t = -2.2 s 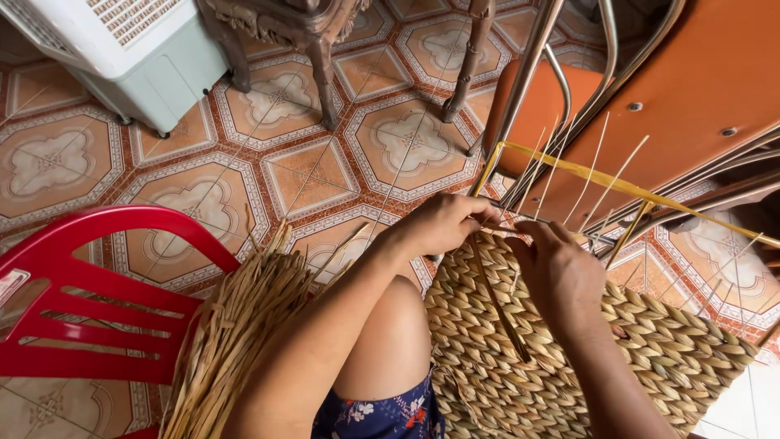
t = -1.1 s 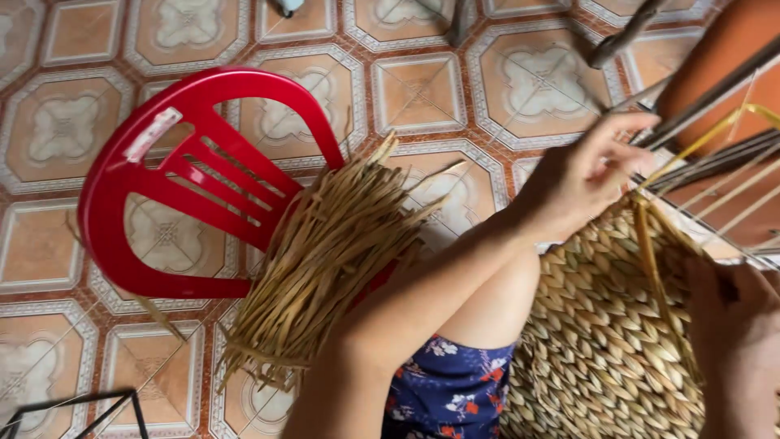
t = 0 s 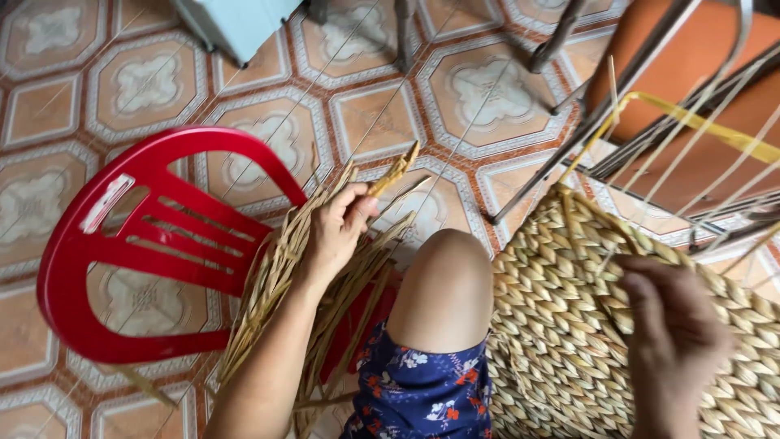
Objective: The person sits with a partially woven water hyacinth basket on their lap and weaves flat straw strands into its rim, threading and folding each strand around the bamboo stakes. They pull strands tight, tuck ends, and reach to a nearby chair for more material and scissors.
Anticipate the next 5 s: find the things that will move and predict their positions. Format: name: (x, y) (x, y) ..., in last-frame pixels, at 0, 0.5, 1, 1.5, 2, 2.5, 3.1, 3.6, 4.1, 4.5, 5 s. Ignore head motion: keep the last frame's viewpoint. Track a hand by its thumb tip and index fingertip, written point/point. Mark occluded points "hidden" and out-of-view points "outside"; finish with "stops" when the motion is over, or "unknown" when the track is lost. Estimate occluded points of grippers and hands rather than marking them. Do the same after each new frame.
woven water hyacinth basket panel on yellow frame: (603, 311) (603, 311) (603, 311) (652, 329) (635, 332) (636, 331) (638, 339) (634, 339) (640, 335) (639, 335) (645, 333)
flat dried straw strand: (363, 201) (461, 246) (617, 300) (642, 299) (674, 298) (703, 309) (703, 315) (690, 331) (663, 333) (618, 315) (633, 301)
left hand: (369, 198)/(374, 195) (460, 257)/(465, 257) (343, 227)/(331, 201) (565, 201)/(564, 187) (549, 213)/(552, 202) (555, 198)/(557, 189) (579, 198)/(578, 198) (579, 195)/(573, 199) (587, 188)/(591, 186) (585, 200)/(591, 203) (603, 185)/(598, 178)
right hand: (632, 277)/(627, 267) (559, 249)/(550, 236) outside outside (587, 219)/(589, 210) (573, 210)/(578, 206) (619, 212)/(611, 186) (605, 243)/(607, 234) (586, 211)/(604, 192) (635, 229)/(650, 214) (598, 257)/(620, 242)

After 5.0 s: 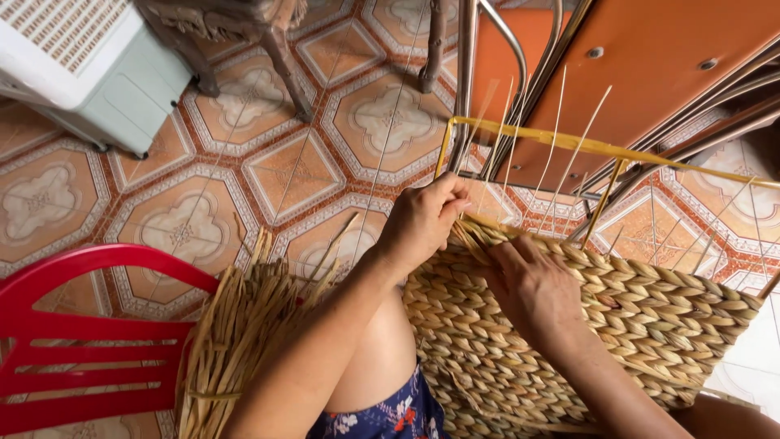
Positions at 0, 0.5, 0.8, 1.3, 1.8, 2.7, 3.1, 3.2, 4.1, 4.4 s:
flat dried straw strand: (524, 293) (606, 226) (586, 202) (640, 180) (639, 276) (649, 275) (646, 303) (656, 314) (619, 322) (602, 314)
left hand: (468, 196)/(464, 190) (472, 214)/(468, 211) (467, 215)/(469, 205) (469, 207)/(475, 203) (499, 220)/(498, 219) (510, 232)/(511, 227) (494, 225)/(497, 215) (495, 215)/(499, 212) (502, 220)/(508, 218) (418, 160)/(398, 144)
right hand: (484, 262)/(497, 243) (495, 220)/(490, 211) (500, 200)/(493, 190) (543, 227)/(531, 231) (561, 263)/(578, 260) (535, 228)/(538, 221) (503, 235)/(502, 221) (511, 238)/(511, 236) (540, 244)/(559, 243) (540, 252)/(555, 246)

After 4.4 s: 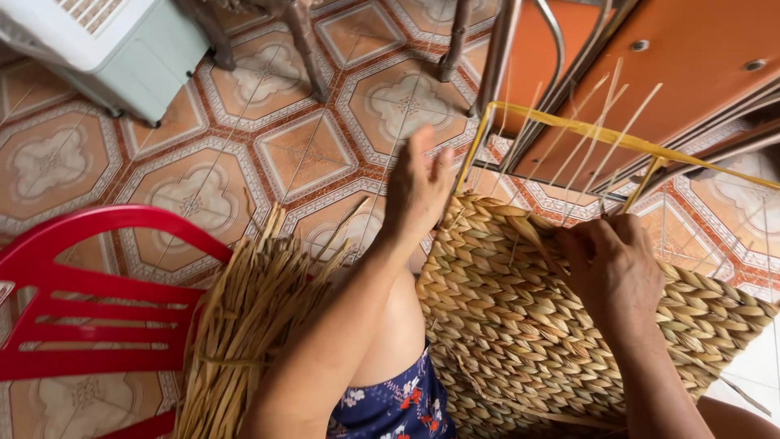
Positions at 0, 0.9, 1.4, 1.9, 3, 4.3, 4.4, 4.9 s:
woven water hyacinth basket panel on yellow frame: (573, 311) (522, 298) (522, 298) (522, 298) (561, 312) (551, 312) (545, 310) (543, 308)
flat dried straw strand: hidden (250, 302) (245, 316) (261, 259) hidden (650, 333) (671, 330) (688, 194)
left hand: (449, 140)/(429, 123) (260, 294)/(262, 287) (252, 312)/(248, 309) (252, 269)/(255, 257) (509, 222)/(504, 221) (513, 227)/(517, 222) (518, 235)/(523, 229) (512, 217)/(514, 216)

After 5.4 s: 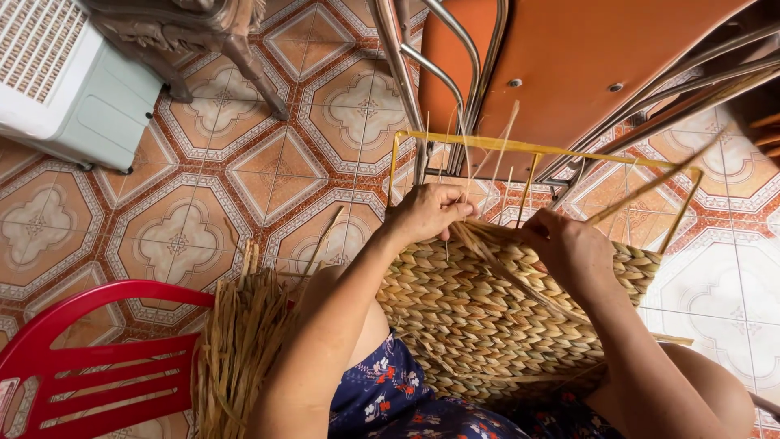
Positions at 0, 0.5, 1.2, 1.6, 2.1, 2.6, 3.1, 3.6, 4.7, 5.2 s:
woven water hyacinth basket panel on yellow frame: (506, 293) (508, 288) (515, 286) (510, 288) (510, 285) (507, 283) (508, 289) (506, 289) (512, 286) (506, 276)
flat dried straw strand: (609, 210) (617, 212) (604, 168) (639, 282) (640, 288) (617, 331) hidden hidden hidden hidden
left hand: (470, 210)/(472, 213) (468, 204)/(465, 198) (469, 213)/(469, 209) (474, 219)/(481, 219) (471, 210)/(470, 200) (487, 206)/(481, 198) (500, 221)/(496, 217) (486, 210)/(487, 212) (512, 227)/(509, 225) (491, 215)/(486, 212)
right hand: (523, 229)/(533, 228) (487, 243)/(504, 227) (497, 202)/(495, 194) (532, 226)/(524, 207) (513, 236)/(521, 228) (485, 266)/(501, 253) (525, 213)/(529, 211) (503, 226)/(500, 220) (534, 220)/(539, 209) (506, 211)/(514, 196)

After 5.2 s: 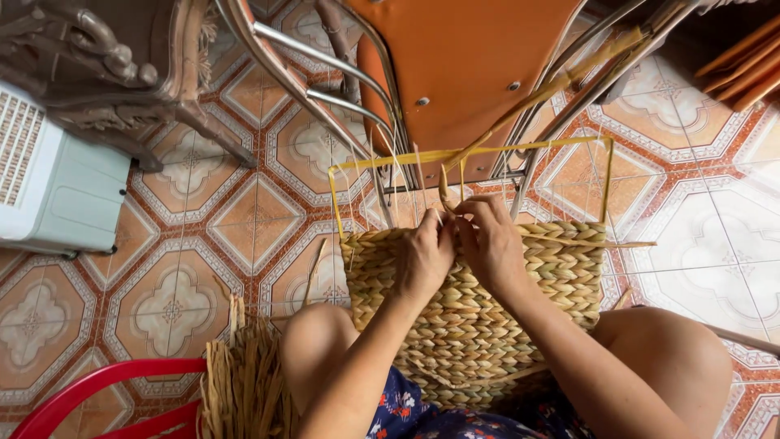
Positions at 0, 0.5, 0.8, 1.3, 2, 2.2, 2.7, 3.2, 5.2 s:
left hand: (451, 224)/(446, 222) (458, 225)/(465, 222) (465, 227)/(467, 229) (469, 230)/(468, 235) (451, 222)/(450, 207) (464, 230)/(472, 215) (481, 233)/(482, 227) (477, 228)/(490, 224) (489, 248)/(492, 234)
right hand: (460, 219)/(463, 204) (492, 192)/(489, 181) (492, 208)/(488, 197) (482, 193)/(468, 198) (640, 280)/(641, 276) (548, 294)/(555, 276) (528, 228)/(516, 216) (511, 233)/(522, 217) outside

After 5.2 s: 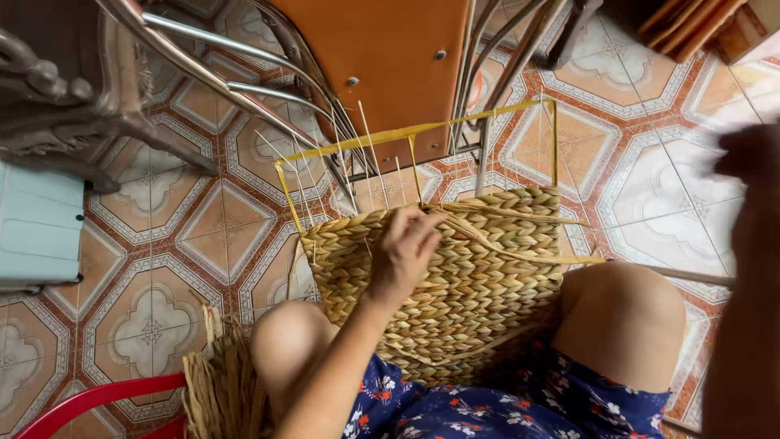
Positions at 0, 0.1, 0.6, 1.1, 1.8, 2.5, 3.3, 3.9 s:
left hand: (440, 233)/(440, 220) (445, 232)/(455, 213) (418, 212)/(420, 197) (438, 199)/(430, 198) (445, 207)/(440, 203) (459, 209)/(463, 201) (466, 208)/(467, 204) (456, 199)/(458, 200)
right hand: (718, 148)/(711, 153) (609, 102)/(605, 112) (437, 143)/(435, 150) (454, 243)/(473, 238) (466, 196)/(462, 185) (497, 207)/(512, 202) (498, 193)/(505, 186) (465, 212)/(467, 188)

